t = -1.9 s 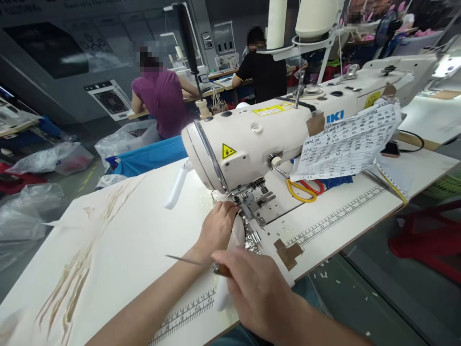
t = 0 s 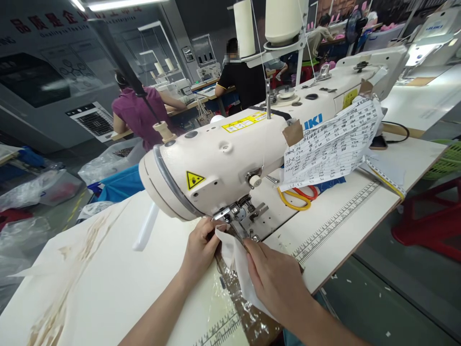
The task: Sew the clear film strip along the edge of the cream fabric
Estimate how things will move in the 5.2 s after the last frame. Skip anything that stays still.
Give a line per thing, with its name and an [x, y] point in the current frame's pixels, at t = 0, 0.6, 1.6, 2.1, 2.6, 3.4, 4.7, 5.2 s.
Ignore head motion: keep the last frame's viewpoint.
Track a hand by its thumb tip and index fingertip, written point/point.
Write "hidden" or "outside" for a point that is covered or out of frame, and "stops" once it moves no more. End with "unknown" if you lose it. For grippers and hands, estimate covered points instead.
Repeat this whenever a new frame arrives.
wooden-handled awl: [243, 242] [245, 237] [271, 285] [288, 319] [280, 302] [265, 290] [284, 271] [287, 272]
cream fabric piece: [238, 261] [239, 262] [254, 307] [261, 315] [260, 306] [251, 286] [241, 263] [222, 241]
left hand: [222, 225]/[226, 229] [220, 229]/[226, 227] [227, 245]/[235, 236] [233, 256]/[236, 234] [238, 259]/[236, 233] [237, 264]/[240, 238] [243, 264]/[241, 241] [244, 266]/[242, 241]

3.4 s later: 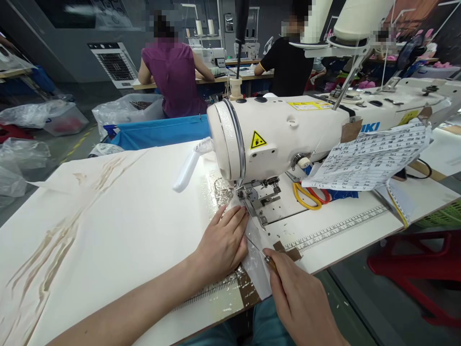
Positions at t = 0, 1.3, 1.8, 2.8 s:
wooden-handled awl: [269, 260] [288, 251] [290, 253] [291, 247]
cream fabric piece: [255, 255] [248, 235] [235, 212] [224, 194]
right hand: [278, 268]/[264, 253] [290, 258]/[280, 244] [290, 257]/[280, 245] [291, 253]/[288, 232]

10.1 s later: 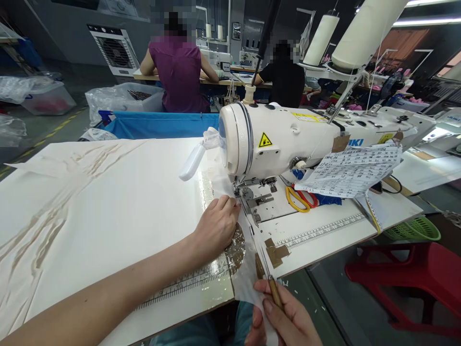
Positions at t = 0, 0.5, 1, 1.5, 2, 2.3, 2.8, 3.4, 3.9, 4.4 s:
wooden-handled awl: [272, 285] [272, 283] [272, 280] [278, 279] [261, 281] [247, 283] [253, 223] [249, 219] stops
cream fabric piece: [250, 272] [250, 262] [247, 255] [255, 249] [244, 282] [236, 255] [236, 214] stops
left hand: [232, 216]/[239, 207] [233, 214]/[238, 202] [237, 221]/[241, 205] [238, 223]/[243, 206] [231, 204]/[236, 204] [236, 200]/[236, 202] stops

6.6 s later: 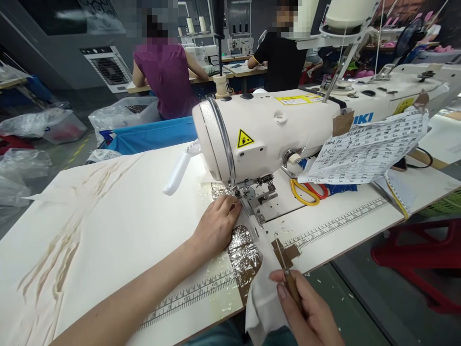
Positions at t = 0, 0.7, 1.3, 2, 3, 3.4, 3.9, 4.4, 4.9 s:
wooden-handled awl: [290, 279] [276, 252] [264, 237] [249, 245] [253, 222] stops
cream fabric piece: [264, 288] [255, 274] [249, 265] [238, 264] [238, 234] stops
left hand: [228, 214]/[243, 206] [230, 212]/[243, 208] [235, 216]/[244, 211] [233, 214]/[241, 204] [234, 201]/[237, 205] [235, 201]/[238, 205] [237, 200]/[237, 203] [236, 202]/[237, 202] [230, 199]/[233, 202]
right hand: [280, 285]/[273, 277] [268, 255]/[259, 248] [260, 239]/[252, 236] [249, 249]/[236, 236] [259, 228]/[253, 218] stops

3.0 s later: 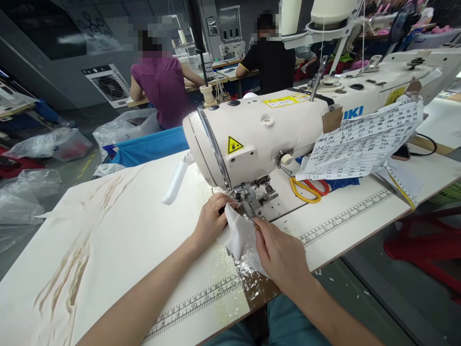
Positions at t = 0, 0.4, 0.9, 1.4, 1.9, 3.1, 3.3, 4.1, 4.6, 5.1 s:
wooden-handled awl: [254, 224] [253, 224] [253, 222] [253, 221] [254, 222] [252, 219] [252, 219] [268, 261] [285, 287] [279, 273]
cream fabric piece: [241, 237] [241, 237] [241, 236] [241, 235] [241, 234] [241, 234] [243, 235] [248, 261] [263, 277] [263, 274]
left hand: [234, 204]/[237, 209] [235, 204]/[238, 208] [237, 204]/[238, 207] [236, 205]/[238, 205] [231, 203]/[233, 205] [231, 205]/[234, 203] [232, 206]/[235, 203] [233, 216]/[245, 212] [242, 228]/[250, 213] [243, 228]/[246, 209]
right hand: [260, 230]/[254, 220] [260, 229]/[253, 220] [259, 230]/[252, 220] [259, 229]/[252, 218] [260, 231]/[254, 220] [258, 231]/[252, 218] [259, 231]/[252, 219] [272, 265]/[262, 246] [297, 295]/[276, 269] [292, 279]/[274, 262]

